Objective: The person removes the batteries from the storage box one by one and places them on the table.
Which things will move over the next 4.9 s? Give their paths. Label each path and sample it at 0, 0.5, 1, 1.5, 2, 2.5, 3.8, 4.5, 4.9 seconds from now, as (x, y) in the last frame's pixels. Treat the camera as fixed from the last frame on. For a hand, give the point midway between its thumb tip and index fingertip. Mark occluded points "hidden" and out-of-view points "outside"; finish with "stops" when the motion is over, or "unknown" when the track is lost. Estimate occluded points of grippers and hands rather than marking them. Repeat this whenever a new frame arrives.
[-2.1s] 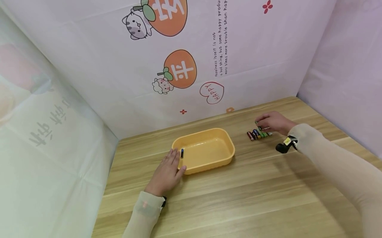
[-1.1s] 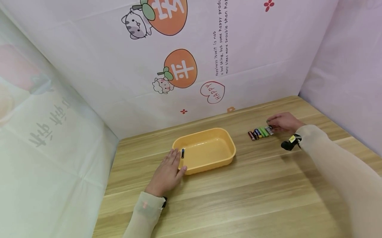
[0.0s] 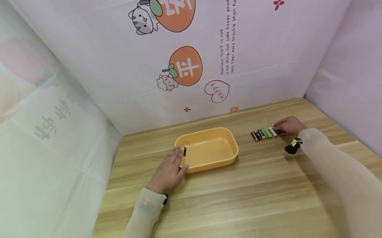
right hand: (278, 127) (278, 127) (277, 128) (277, 129) (276, 129) (273, 123) (229, 119) (216, 127) (212, 131)

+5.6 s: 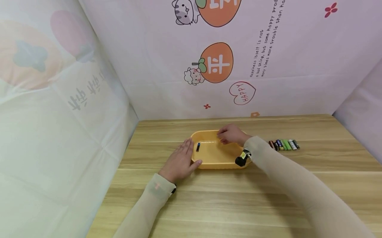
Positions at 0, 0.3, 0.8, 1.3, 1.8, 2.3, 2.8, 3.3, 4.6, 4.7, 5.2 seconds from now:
black battery with blue tip: (198, 147) (198, 147) (198, 147) (198, 147) (198, 147) (199, 149) (200, 148) (203, 147) (205, 146) (205, 145) (208, 146)
right hand: (221, 136) (217, 137) (211, 140) (204, 144) (201, 145) (203, 149) (205, 148) (204, 146) (204, 142) (205, 142) (207, 142)

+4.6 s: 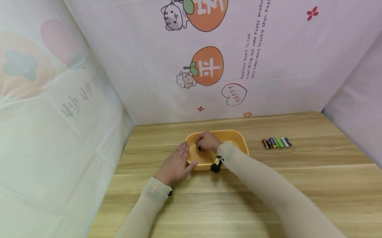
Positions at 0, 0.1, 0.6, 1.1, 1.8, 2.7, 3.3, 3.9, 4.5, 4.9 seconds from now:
black battery with blue tip: (199, 147) (200, 147) (203, 148) (208, 148) (220, 144) (235, 137) (244, 134) (257, 136) (268, 136) (275, 138)
right hand: (199, 144) (199, 144) (202, 144) (207, 144) (219, 141) (234, 132) (244, 130) (256, 131) (269, 132) (275, 133)

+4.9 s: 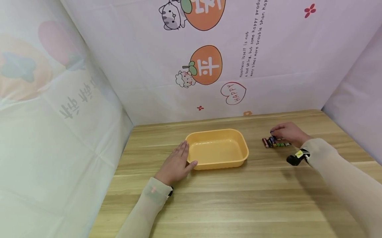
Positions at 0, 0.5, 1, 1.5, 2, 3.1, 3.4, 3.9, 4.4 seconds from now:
black battery with blue tip: (274, 136) (283, 136) (289, 136) (292, 137) stops
right hand: (274, 131) (284, 132) (288, 133) (290, 134) (292, 136) (293, 136) stops

